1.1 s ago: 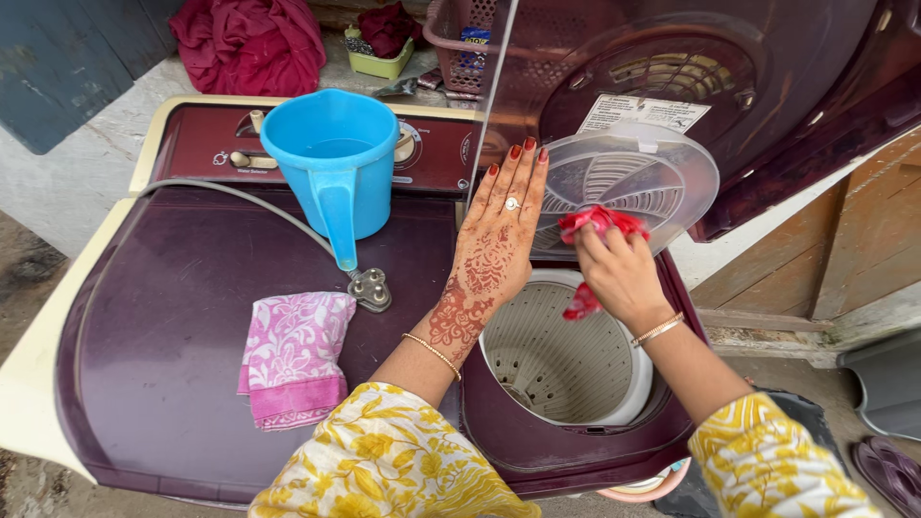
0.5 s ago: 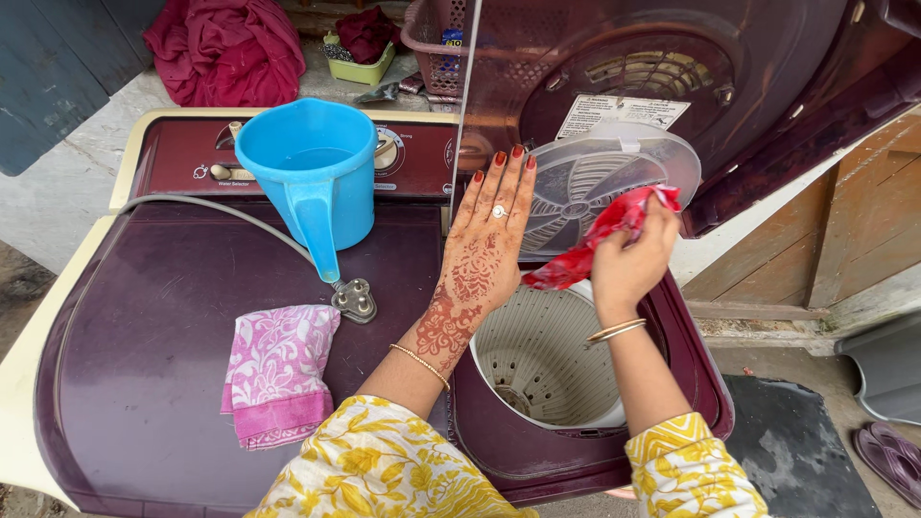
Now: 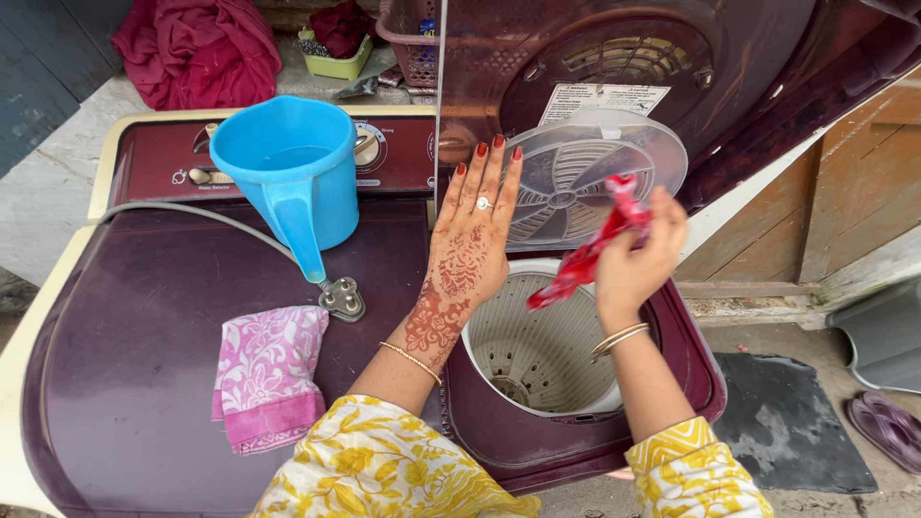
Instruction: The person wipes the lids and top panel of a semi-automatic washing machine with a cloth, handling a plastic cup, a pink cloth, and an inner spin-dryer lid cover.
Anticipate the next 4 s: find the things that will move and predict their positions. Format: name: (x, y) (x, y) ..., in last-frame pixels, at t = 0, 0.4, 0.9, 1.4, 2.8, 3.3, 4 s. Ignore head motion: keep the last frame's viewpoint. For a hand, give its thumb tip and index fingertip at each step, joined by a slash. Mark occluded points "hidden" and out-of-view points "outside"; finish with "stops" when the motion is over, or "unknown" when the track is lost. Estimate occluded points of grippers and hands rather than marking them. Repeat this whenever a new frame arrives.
red and white cloth: (596, 245) (545, 240) (638, 243) (582, 228) (621, 225) (568, 262) (577, 250)
right hand: (635, 237)/(653, 189) (572, 230)/(589, 192) (684, 222)/(719, 190) (603, 217)/(623, 197) (648, 222)/(679, 185) (613, 232)/(621, 197) (600, 230)/(634, 205)

